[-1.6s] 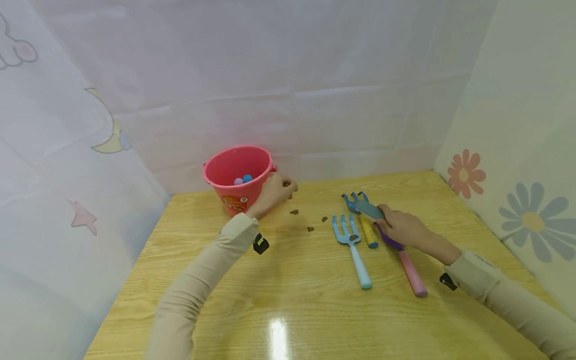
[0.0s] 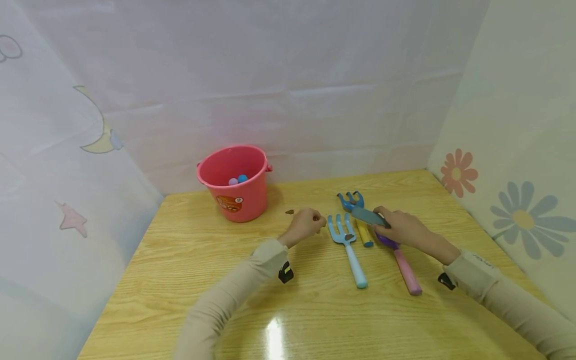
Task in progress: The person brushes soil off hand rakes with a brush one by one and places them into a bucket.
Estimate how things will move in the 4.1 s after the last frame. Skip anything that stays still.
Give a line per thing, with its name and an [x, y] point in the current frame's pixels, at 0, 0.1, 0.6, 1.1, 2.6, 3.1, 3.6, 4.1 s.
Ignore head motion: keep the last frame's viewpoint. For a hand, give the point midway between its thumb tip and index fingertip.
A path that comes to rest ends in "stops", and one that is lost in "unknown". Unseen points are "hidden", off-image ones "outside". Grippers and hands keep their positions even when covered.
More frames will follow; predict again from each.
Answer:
light blue hand rake: [349, 248] [349, 248] [349, 248] [349, 248] [348, 248] [342, 247] [340, 245] [338, 242]
left hand: [330, 226] [330, 229] [339, 239] [350, 253] [357, 258] [350, 256] [347, 253] [344, 248]

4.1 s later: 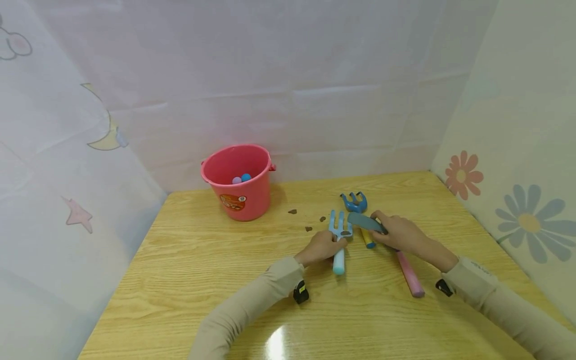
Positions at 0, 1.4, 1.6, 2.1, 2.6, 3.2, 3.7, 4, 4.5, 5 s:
light blue hand rake: [340, 242] [320, 231] [319, 231] [317, 231] [318, 229] [311, 225] [308, 218] [305, 211] [303, 204] [298, 191]
gray-blue brush: [368, 223] [341, 223] [343, 223] [348, 217] [343, 222] [347, 221] stops
left hand: [347, 249] [330, 239] [330, 238] [329, 239] [328, 238] [319, 232] [316, 224] [313, 218] [312, 210] [307, 197]
right hand: [379, 227] [349, 225] [351, 225] [357, 221] [351, 224] stops

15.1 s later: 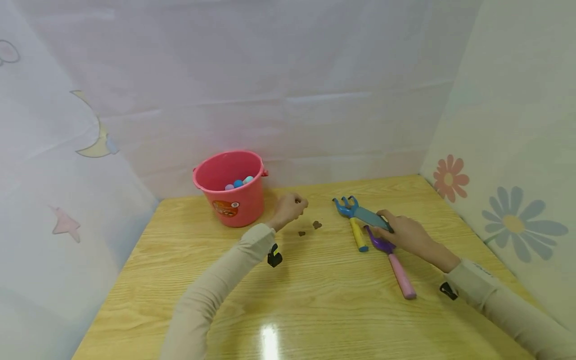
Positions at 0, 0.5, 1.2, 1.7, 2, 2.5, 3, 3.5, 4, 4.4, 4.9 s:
left hand: [311, 207] [321, 217] [337, 228] [348, 233] [355, 235] [365, 232] [366, 234] [368, 239] [364, 238] [360, 236] [353, 236]

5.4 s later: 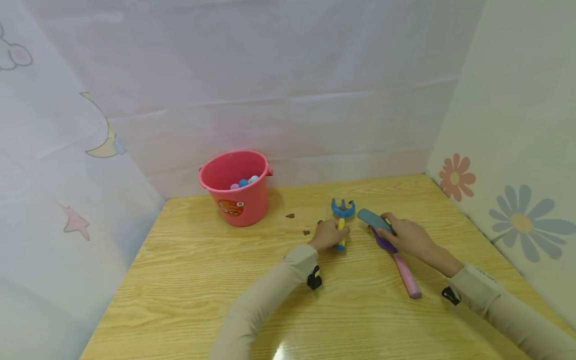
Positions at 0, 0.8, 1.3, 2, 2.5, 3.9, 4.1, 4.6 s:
blue hand rake with yellow handle: [342, 222] [329, 222] [324, 222] [323, 224] [322, 226] [327, 230] [327, 230] [323, 228]
gray-blue brush: [377, 222] [370, 222] [362, 222] [358, 215] [345, 211] [348, 210] [348, 213] [354, 212]
left hand: [351, 234] [337, 235] [332, 236] [330, 237] [331, 240] [335, 245] [335, 245] [331, 242]
right hand: [387, 225] [380, 225] [371, 224] [369, 219] [356, 216] [359, 215] [360, 216] [365, 216]

